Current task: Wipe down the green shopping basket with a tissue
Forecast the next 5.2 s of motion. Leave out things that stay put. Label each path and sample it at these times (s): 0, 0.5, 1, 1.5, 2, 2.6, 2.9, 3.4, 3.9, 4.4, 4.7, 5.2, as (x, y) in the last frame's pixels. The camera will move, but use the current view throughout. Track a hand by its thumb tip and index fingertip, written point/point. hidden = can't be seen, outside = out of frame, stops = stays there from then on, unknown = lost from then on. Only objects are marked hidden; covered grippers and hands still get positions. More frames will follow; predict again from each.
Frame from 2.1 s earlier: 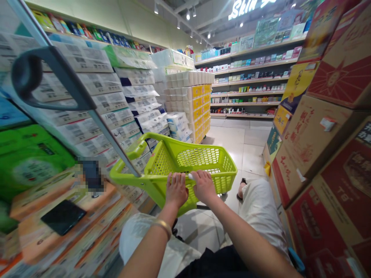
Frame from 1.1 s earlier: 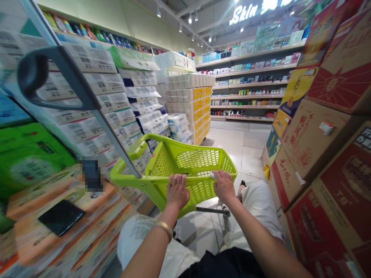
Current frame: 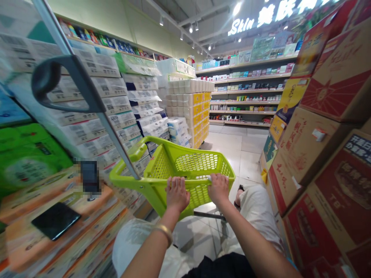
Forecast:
green shopping basket cart: (183, 175) (182, 175) (182, 177) (183, 178) (184, 179) (185, 181) (188, 182) (190, 185) (190, 185) (189, 182) (189, 181) (186, 179)
white tissue: (209, 178) (206, 181) (192, 183) (205, 182) (211, 183) (207, 184) (207, 184) (216, 189) (202, 190) (202, 188) (217, 187) (224, 191)
left hand: (186, 191)/(185, 179) (184, 192)/(185, 180) (185, 193)/(184, 182) (187, 196)/(186, 183) (187, 198)/(185, 184) (188, 200)/(186, 184) (189, 201)/(186, 186) (189, 203)/(187, 187) (188, 203)/(187, 187) (190, 201)/(187, 184) (187, 201)/(186, 182) (182, 197)/(180, 175)
right hand: (211, 185)/(210, 178) (210, 188)/(205, 179) (194, 192)/(191, 180) (205, 183)/(204, 181) (214, 185)/(211, 180) (208, 186)/(206, 183) (208, 185)/(206, 184) (218, 191)/(216, 188) (204, 191)/(202, 190) (206, 189)/(203, 188) (220, 188)/(218, 186) (225, 191)/(223, 187)

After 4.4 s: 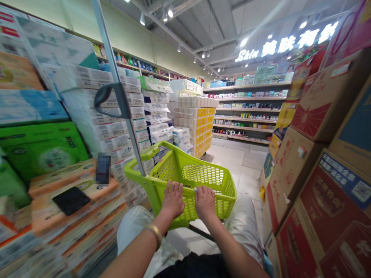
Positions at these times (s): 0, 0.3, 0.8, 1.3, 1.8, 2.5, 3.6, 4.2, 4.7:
green shopping basket cart: (185, 184) (185, 183) (182, 180) (180, 181) (182, 180) (186, 181) (189, 178) stops
white tissue: (195, 190) (209, 192) (216, 196) (208, 202) (207, 199) (197, 205) (208, 195) (199, 198) (185, 202)
left hand: (183, 201)/(183, 185) (181, 201)/(182, 184) (177, 197)/(178, 176) (190, 221)/(197, 200) (186, 217)/(192, 198) (192, 216)/(192, 198) (180, 207)/(185, 194) stops
right hand: (198, 192)/(197, 191) (212, 192)/(210, 191) (216, 196)/(215, 193) (209, 205)/(205, 202) (207, 201)/(204, 200) (199, 206)/(196, 205) (209, 197)/(205, 193) (201, 201)/(197, 196) (188, 205)/(183, 202)

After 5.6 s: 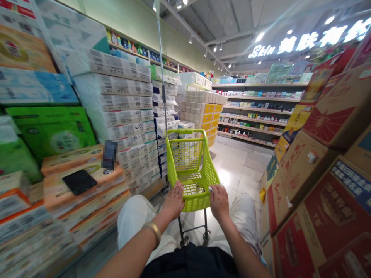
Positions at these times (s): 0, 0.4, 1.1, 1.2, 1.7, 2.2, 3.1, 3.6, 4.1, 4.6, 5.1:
white tissue: (210, 189) (200, 191) (209, 189) (206, 189) (209, 189) (200, 192) (205, 190) (208, 189) (186, 196) (192, 194) (207, 190)
right hand: (211, 192)/(208, 187) (203, 194)/(198, 190) (211, 192)/(208, 187) (207, 193)/(204, 188) (212, 192)/(208, 187) (203, 195)/(199, 190) (206, 193)/(202, 189) (211, 192)/(207, 187) (190, 199)/(184, 194) (194, 196)/(190, 192) (210, 193)/(207, 188)

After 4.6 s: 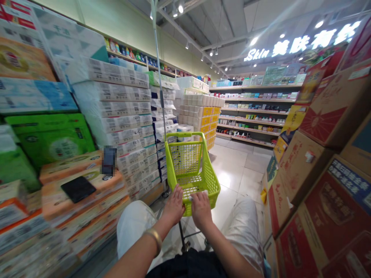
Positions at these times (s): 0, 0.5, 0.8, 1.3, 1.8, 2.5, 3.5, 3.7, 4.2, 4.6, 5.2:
white tissue: (192, 198) (208, 193) (190, 199) (208, 193) (204, 194) (200, 196) (204, 194) (183, 201) (206, 193) (191, 199) (187, 199)
right hand: (195, 200)/(190, 196) (211, 196)/(207, 191) (195, 203)/(189, 196) (211, 195)/(207, 190) (208, 197)/(203, 191) (204, 199)/(199, 193) (206, 197)/(202, 192) (187, 204)/(181, 198) (208, 197)/(205, 191) (196, 203)/(189, 197) (192, 204)/(186, 197)

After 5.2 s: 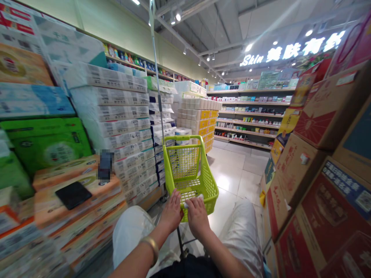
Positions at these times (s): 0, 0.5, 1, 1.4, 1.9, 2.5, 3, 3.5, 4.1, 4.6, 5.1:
green shopping basket cart: (187, 179) (187, 179) (187, 179) (187, 180) (187, 180) (187, 181) (186, 182) (189, 183) (198, 186) (200, 187) (195, 187)
white tissue: (186, 204) (207, 197) (198, 202) (206, 200) (201, 200) (194, 205) (187, 207) (182, 207) (187, 209) (194, 212) (199, 207)
left hand: (178, 211)/(182, 196) (178, 211)/(182, 196) (179, 211)/(183, 196) (177, 212)/(181, 196) (178, 212)/(181, 196) (176, 214)/(180, 197) (168, 213)/(175, 196) (160, 207)/(168, 193) (175, 219)/(184, 201) (190, 227)/(190, 209) (188, 224)/(189, 217)
right hand: (191, 209)/(185, 202) (211, 201)/(206, 195) (203, 205)/(197, 199) (209, 203)/(203, 197) (206, 204)/(200, 198) (198, 208)/(192, 204) (192, 211)/(186, 206) (187, 210)/(181, 205) (193, 214)/(185, 206) (199, 214)/(191, 209) (202, 211)/(194, 207)

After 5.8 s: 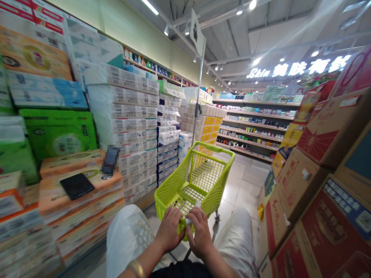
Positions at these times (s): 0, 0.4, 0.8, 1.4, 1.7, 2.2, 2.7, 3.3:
white tissue: (188, 220) (201, 201) (192, 217) (191, 218) (205, 198) (198, 210) (191, 213) (192, 213)
right hand: (190, 226)/(186, 217) (201, 201)/(199, 191) (193, 217)/(192, 206) (191, 220)/(187, 212) (205, 196)/(202, 192) (199, 207)/(194, 204) (193, 215)/(187, 209) (193, 213)/(188, 214)

